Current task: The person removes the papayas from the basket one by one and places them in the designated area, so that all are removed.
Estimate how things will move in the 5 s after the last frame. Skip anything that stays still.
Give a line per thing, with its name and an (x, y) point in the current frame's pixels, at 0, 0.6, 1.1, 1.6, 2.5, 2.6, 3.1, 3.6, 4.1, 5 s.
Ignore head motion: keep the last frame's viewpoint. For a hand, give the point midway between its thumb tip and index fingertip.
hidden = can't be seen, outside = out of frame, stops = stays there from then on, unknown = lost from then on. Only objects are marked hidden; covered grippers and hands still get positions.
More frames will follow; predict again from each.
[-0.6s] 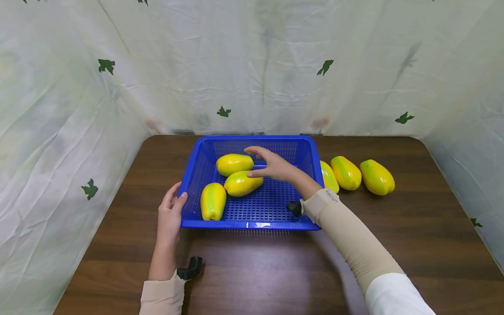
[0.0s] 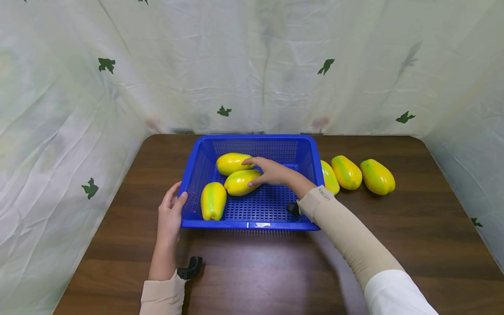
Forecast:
yellow papaya: (243, 182) (243, 182) (245, 183) (243, 177) (245, 155) (247, 153) (261, 144) (277, 140) (291, 139) (324, 147)
right hand: (238, 174) (239, 179) (240, 179) (240, 173) (246, 153) (248, 151) (263, 144) (280, 141) (296, 141) (329, 153)

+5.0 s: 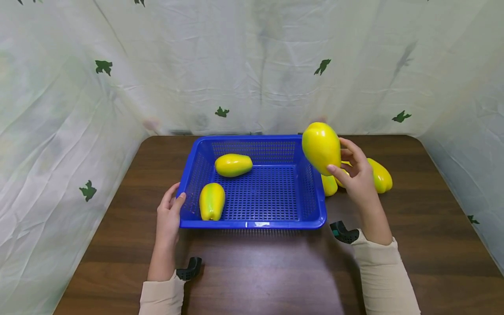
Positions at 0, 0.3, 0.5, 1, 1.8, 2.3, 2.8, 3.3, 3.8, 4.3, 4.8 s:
yellow papaya: (321, 148) (331, 158) (336, 166) (341, 184) (337, 209) (336, 211) (334, 215) stops
right hand: (327, 153) (335, 163) (340, 171) (345, 189) (335, 208) (333, 211) (338, 205) (352, 197) (351, 185) (340, 166) (315, 151)

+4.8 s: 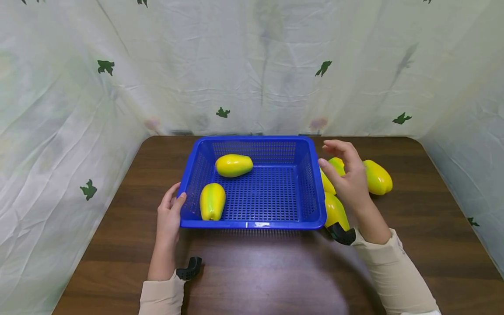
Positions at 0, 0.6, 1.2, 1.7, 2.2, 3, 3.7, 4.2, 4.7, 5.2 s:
yellow papaya: (234, 165) (234, 165) (234, 165) (234, 165) (234, 165) (232, 169) (233, 167) (233, 160) (236, 152) (241, 147)
right hand: (315, 152) (272, 143) (240, 149) (235, 155) (234, 160) (227, 167) (227, 165) (229, 158) (233, 151) (240, 147)

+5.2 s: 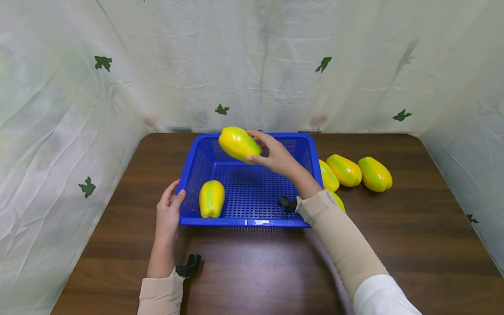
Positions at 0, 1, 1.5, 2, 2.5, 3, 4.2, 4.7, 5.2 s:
yellow papaya: (240, 144) (258, 141) (275, 139) (294, 143) (315, 151) (338, 170) (350, 200) (350, 206) (347, 203)
right hand: (239, 144) (259, 142) (278, 141) (297, 146) (317, 156) (339, 174) (351, 203) stops

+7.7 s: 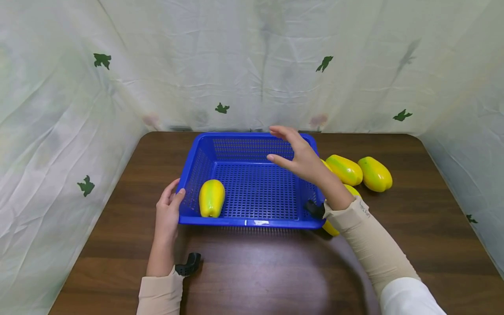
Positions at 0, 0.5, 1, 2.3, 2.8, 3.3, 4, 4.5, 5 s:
yellow papaya: (212, 199) (212, 199) (212, 199) (214, 199) (220, 199) (221, 198) (222, 183) (229, 172) (237, 165)
right hand: (262, 143) (232, 152) (217, 166) (208, 190) (213, 191) (215, 192) (220, 178) (227, 168) (238, 162)

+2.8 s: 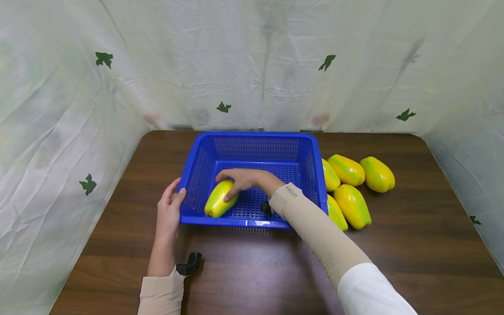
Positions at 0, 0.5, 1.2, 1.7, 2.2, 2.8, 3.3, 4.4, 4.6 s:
yellow papaya: (221, 199) (222, 197) (223, 182) (230, 172) (238, 165) (253, 155) (271, 152) (327, 160) (337, 166)
right hand: (214, 191) (216, 191) (221, 178) (228, 168) (239, 162) (254, 154) (274, 152) (330, 165) (340, 171)

